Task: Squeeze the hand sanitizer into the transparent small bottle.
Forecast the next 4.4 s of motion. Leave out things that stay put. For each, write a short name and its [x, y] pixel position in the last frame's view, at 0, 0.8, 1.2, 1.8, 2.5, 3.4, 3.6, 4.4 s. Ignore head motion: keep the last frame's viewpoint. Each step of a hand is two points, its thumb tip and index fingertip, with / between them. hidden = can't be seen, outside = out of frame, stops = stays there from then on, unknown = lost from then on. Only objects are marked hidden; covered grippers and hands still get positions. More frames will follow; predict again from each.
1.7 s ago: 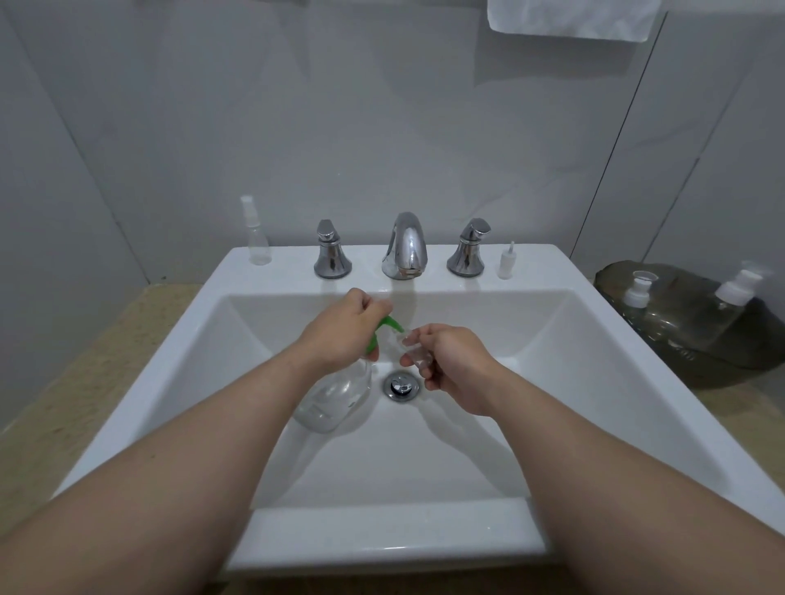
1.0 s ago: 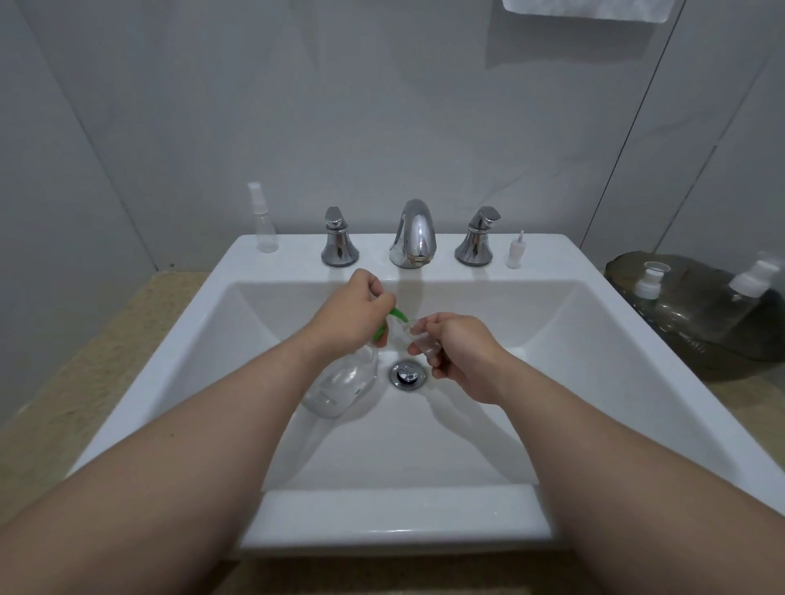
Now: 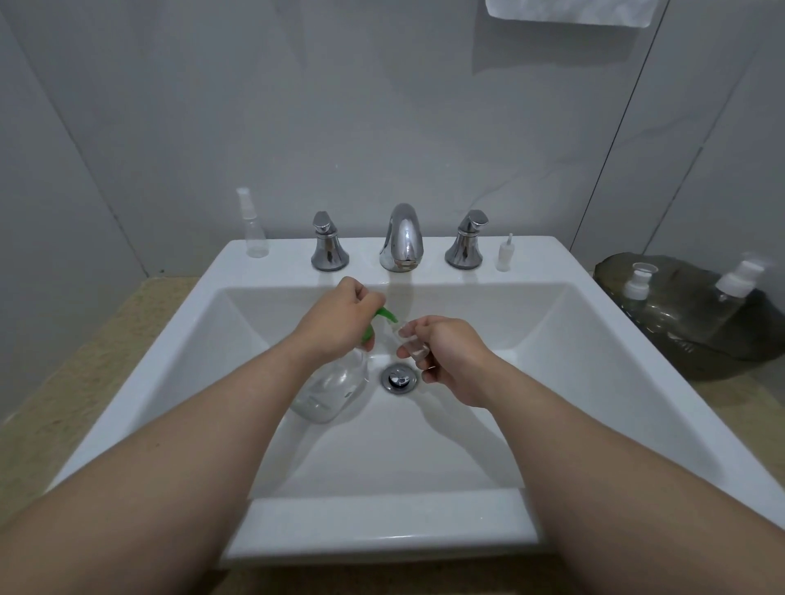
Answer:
right hand: [422, 337]/[402, 338] [423, 343]/[403, 341] [423, 338]/[403, 338] [421, 338]/[401, 338] [424, 337]/[403, 338] [419, 351]/[401, 337] [418, 356]/[399, 337] [434, 364]/[400, 345]

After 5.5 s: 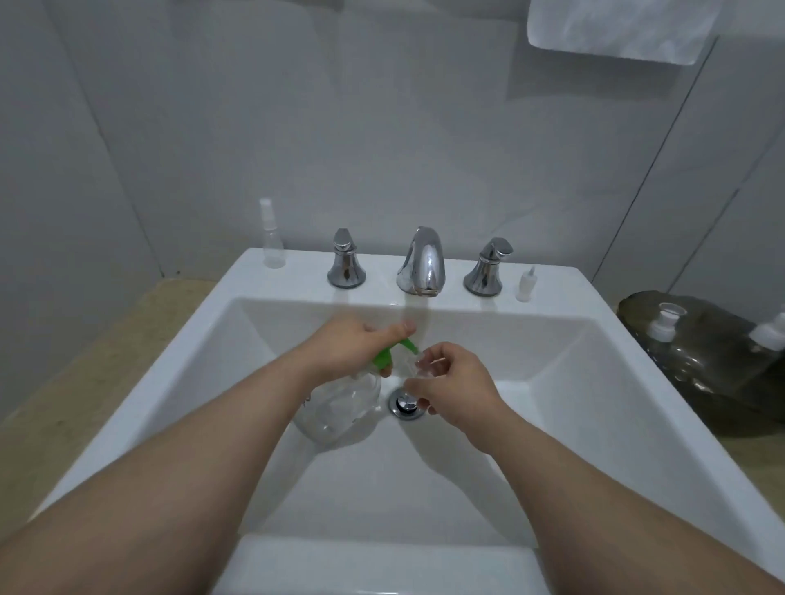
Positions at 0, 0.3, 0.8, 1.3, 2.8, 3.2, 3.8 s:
left hand: [414, 321]/[393, 364] [402, 307]/[385, 373] [397, 318]/[384, 374] [394, 316]/[383, 373] [399, 316]/[386, 370] [397, 321]/[386, 370] [387, 330]/[385, 371]

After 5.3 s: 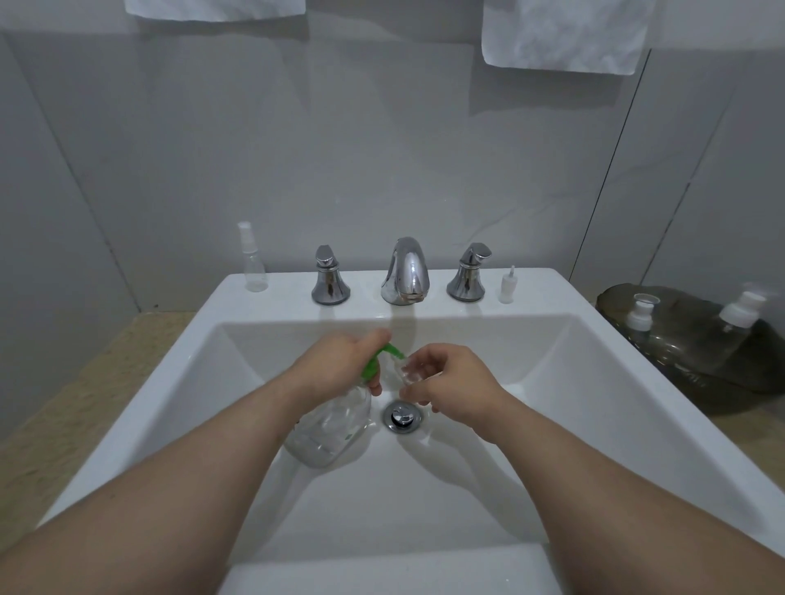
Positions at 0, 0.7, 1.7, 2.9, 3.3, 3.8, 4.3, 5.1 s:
left hand: [387, 328]/[379, 380] [385, 329]/[379, 384] [378, 343]/[380, 383] [377, 343]/[378, 380] [387, 325]/[381, 376] [387, 327]/[380, 375] [382, 340]/[380, 383] [390, 326]/[383, 374]

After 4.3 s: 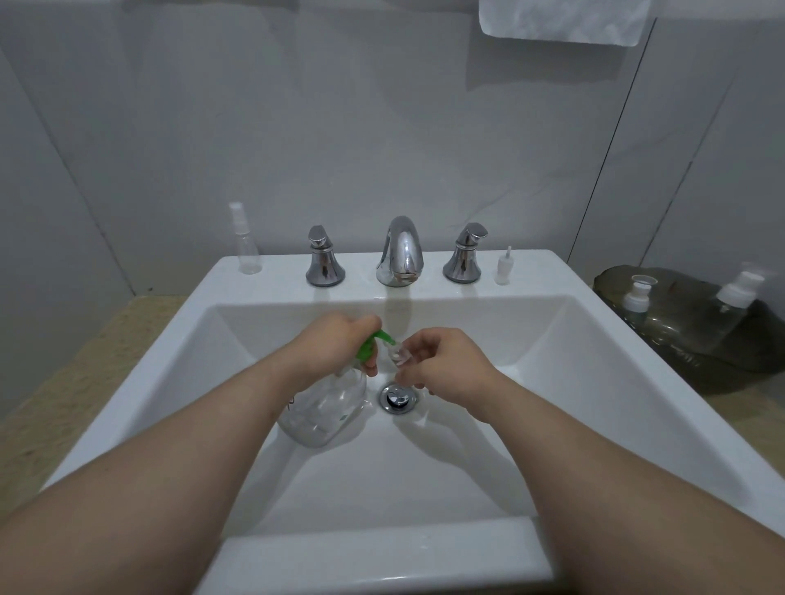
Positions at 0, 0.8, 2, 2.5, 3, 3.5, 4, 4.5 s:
left hand: [376, 322]/[375, 363] [384, 307]/[377, 355] [384, 308]/[378, 353] [384, 312]/[377, 358] [373, 326]/[374, 362] [386, 311]/[379, 357] [377, 326]/[378, 363] [389, 308]/[383, 354]

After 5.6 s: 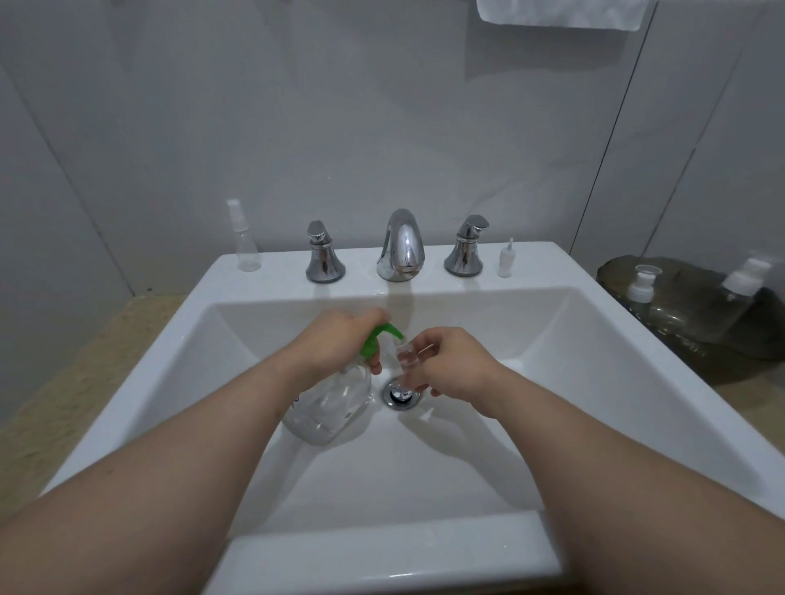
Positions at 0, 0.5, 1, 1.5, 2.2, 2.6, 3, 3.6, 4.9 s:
clear sanitizer bottle with green pump: [332, 396] [333, 397] [331, 396] [331, 397] [330, 389] [338, 378] [352, 369] stops
small transparent bottle: [410, 358] [409, 357] [408, 356] [407, 357] [411, 355] [426, 332] [467, 300] [559, 334] [550, 337]
small white spray cap: [505, 261] [505, 261] [505, 261] [505, 261] [505, 261] [505, 261] [505, 261] [505, 261] [528, 307]
left hand: [384, 311]/[383, 351] [387, 306]/[382, 350] [384, 308]/[380, 357] [383, 315]/[380, 358] [360, 293]/[364, 340] [362, 339]/[355, 328] [329, 244]/[307, 263] [484, 314]/[494, 302] [539, 316]/[539, 307]
right hand: [406, 387]/[404, 364] [407, 386]/[407, 363] [403, 388]/[406, 365] [403, 389]/[406, 366] [408, 388]/[409, 365] [414, 359]/[421, 340] [450, 322]/[463, 305] [545, 355]/[554, 337] [535, 358]/[548, 340]

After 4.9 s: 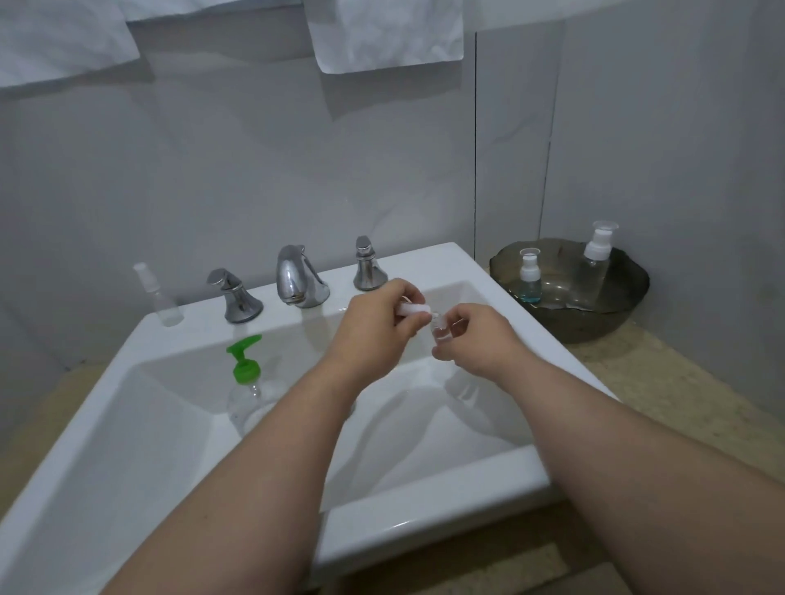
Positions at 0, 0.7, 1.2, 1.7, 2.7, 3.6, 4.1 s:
small transparent bottle: [442, 330] [431, 347] [430, 344] [426, 349] [432, 353] hidden hidden
small white spray cap: [413, 309] [408, 330] [410, 326] [413, 336] [419, 332] hidden hidden
left hand: [423, 315]/[419, 308] [419, 331]/[412, 333] [410, 331]/[425, 317] [423, 310]/[411, 315] [400, 288]/[396, 308] [418, 314]/[407, 329] [417, 314]/[407, 331]
right hand: [433, 351]/[440, 334] [430, 361]/[423, 342] [428, 361]/[427, 341] [425, 362]/[421, 346] [426, 366]/[423, 347] [585, 287]/[584, 278] [574, 306]/[584, 298]

